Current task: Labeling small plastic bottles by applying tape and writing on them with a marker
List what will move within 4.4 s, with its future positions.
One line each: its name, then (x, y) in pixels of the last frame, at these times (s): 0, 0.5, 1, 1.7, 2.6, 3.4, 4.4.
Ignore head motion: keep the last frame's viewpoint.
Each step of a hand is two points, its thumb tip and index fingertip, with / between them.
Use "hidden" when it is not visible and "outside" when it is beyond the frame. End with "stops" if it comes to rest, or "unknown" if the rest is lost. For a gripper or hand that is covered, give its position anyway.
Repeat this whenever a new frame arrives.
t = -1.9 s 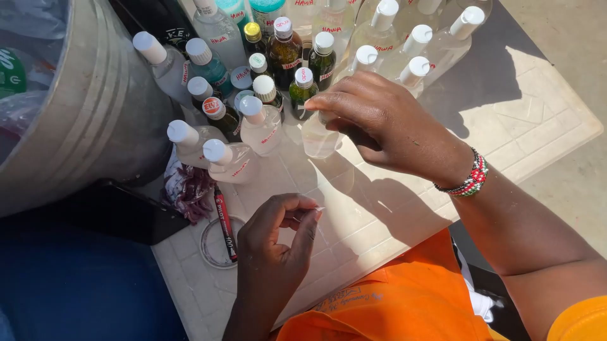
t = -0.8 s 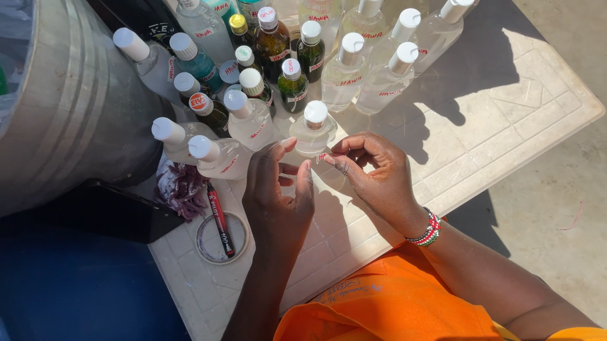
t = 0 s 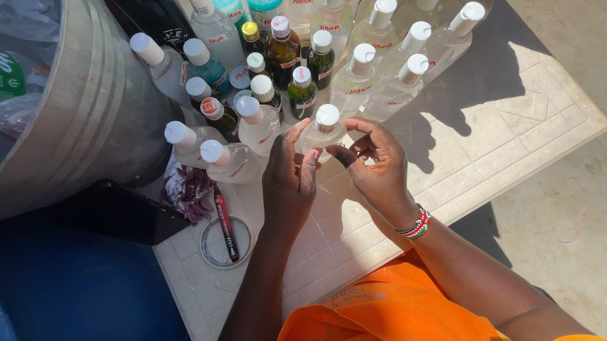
clear plastic bottle with white cap: (322, 134) (321, 137) (321, 139) (313, 118) stops
clear plastic bottle with white cap: hidden hidden hidden hidden hidden outside (333, 150)
left hand: (313, 151)/(302, 123) (316, 151)/(304, 123) (308, 154)/(304, 128) (303, 166)/(293, 146) (306, 171)/(304, 157) (306, 171)/(306, 160) (307, 212)/(308, 197)
right hand: (331, 145)/(345, 121) (346, 139)/(344, 125) (349, 141)/(349, 118) (313, 110)/(312, 78) outside outside (371, 146)/(334, 143)

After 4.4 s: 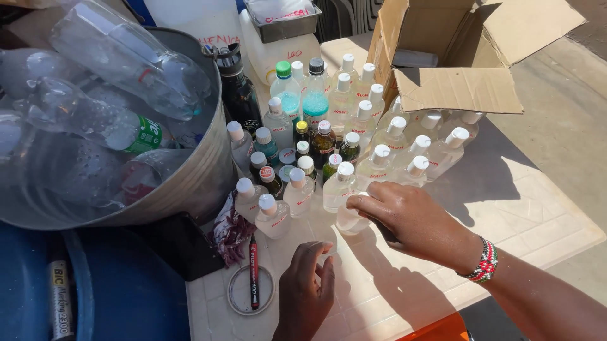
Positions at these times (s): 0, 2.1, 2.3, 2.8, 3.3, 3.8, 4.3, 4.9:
small tape label with red writing: hidden outside outside (352, 261) (375, 254) (355, 229) (351, 220) hidden
left hand: (327, 261)/(329, 248) outside outside (350, 280)/(342, 271) (375, 275)/(374, 247) (350, 234)/(346, 216) (345, 222)/(337, 208) (345, 229)/(341, 211)

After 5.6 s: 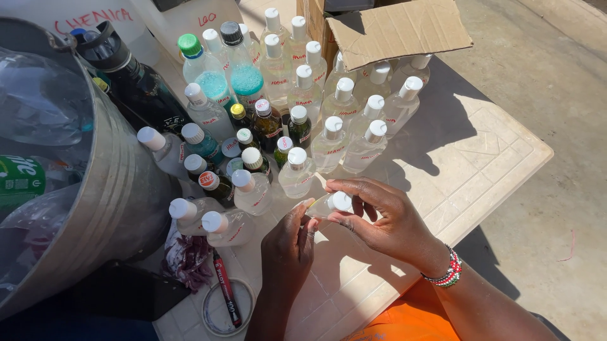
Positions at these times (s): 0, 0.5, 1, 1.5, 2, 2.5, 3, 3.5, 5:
clear plastic bottle with white cap: (327, 207) (382, 129) outside (250, 23) (253, 25) (253, 25) (253, 25) (253, 25) hidden
clear plastic bottle with white cap: hidden hidden hidden hidden hidden hidden hidden (462, 23) (318, 188)
left hand: (312, 222)/(309, 204) (314, 222)/(314, 209) (326, 227)/(323, 219) (331, 228)/(330, 223) (332, 229)/(330, 225) (336, 230)/(333, 221) (330, 228)/(328, 223) (323, 232)/(324, 229) (270, 273)/(262, 272)
right hand: (332, 219)/(328, 186) (405, 120)/(412, 88) outside (244, 23)/(242, 1) outside (332, 29)/(339, 14) (357, 0)/outside (428, 24)/outside (308, 206)/(327, 179)

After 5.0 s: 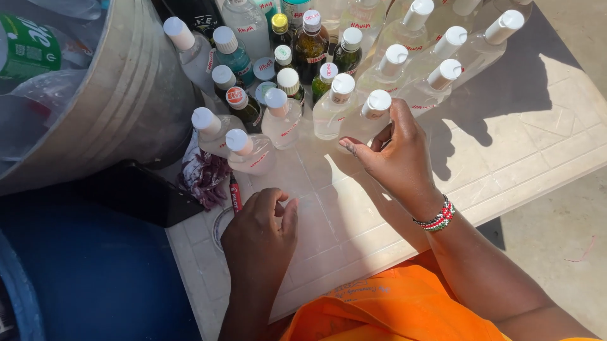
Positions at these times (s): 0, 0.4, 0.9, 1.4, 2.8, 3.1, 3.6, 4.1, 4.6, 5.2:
red and black marker: (235, 194) (238, 206) (344, 226) (364, 196) (427, 169) (439, 164) (431, 182) (445, 177) (400, 197) (449, 161)
roll of white tape: (226, 227) (226, 227) (226, 227) (241, 233) (368, 153) (382, 176) (391, 196) (376, 185) (373, 203) (392, 181)
left hand: (292, 202)/(284, 200) (250, 225)/(236, 229) (333, 241)/(326, 235) (257, 260)/(245, 245) (347, 196)/(344, 189) (360, 198)/(364, 201) (358, 196)/(383, 189) (363, 206)/(363, 197) (362, 205)/(375, 199) (362, 202)/(370, 187)
right hand: (346, 142)/(376, 115) (353, 154)/(377, 119) (339, 218)/(327, 208) (374, 200)/(372, 193) (437, 180)/(428, 161) (439, 180)/(429, 154) (411, 185)/(404, 167) (412, 184)/(409, 165) (370, 212)/(376, 186) (427, 166)/(412, 159)

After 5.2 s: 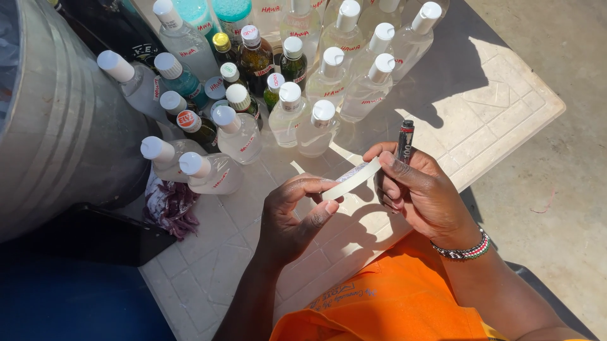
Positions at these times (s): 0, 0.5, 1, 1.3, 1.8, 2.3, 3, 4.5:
red and black marker: (403, 152) (390, 166) (416, 160) (421, 154) (385, 193) (409, 169) (405, 186) (407, 164)
roll of white tape: (351, 180) (347, 181) (338, 178) (337, 178) (337, 197) (356, 188) (338, 180) (346, 185)
left hand: (329, 205)/(335, 189) (334, 207)/(340, 183) (327, 205)/(334, 183) (332, 205)/(332, 185) (342, 216)/(339, 192) (335, 217)/(345, 202) (345, 212)/(345, 196) (316, 209)/(327, 197)
right hand: (384, 159)/(370, 155) (369, 176)/(353, 159) (414, 144)/(387, 133) (457, 136)/(398, 134) (362, 201)/(353, 187) (383, 174)/(380, 160) (365, 195)/(379, 172) (386, 175)/(391, 153)

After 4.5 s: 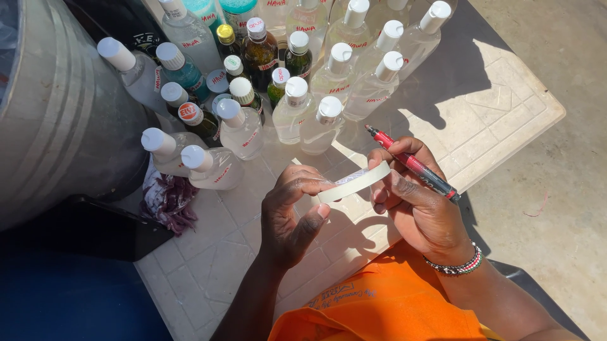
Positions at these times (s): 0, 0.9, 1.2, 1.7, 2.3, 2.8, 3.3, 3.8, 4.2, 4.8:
red and black marker: (413, 164) (413, 173) (409, 178) (412, 177) (410, 190) (394, 193) (396, 193) (395, 186) (398, 191) (418, 166)
roll of white tape: (351, 184) (349, 187) (340, 185) (354, 188) (343, 184) (333, 180) (330, 176) (328, 174) (334, 177) (355, 181)
left hand: (321, 207)/(332, 195) (321, 209)/(332, 201) (331, 210)/(336, 202) (326, 209)/(337, 200) (341, 210)/(341, 201) (348, 205)/(342, 200) (354, 200)/(341, 201) (354, 200)/(341, 201) (355, 205)/(345, 203) (333, 204)/(337, 190)
right hand: (391, 175)/(396, 152) (387, 179)/(384, 156) (373, 184)/(379, 151) (387, 182)/(381, 161) (375, 192)/(383, 168) (359, 197)/(362, 174) (359, 197)/(367, 176) (359, 194)/(365, 173) (367, 200)/(366, 188) (392, 168)/(393, 155)

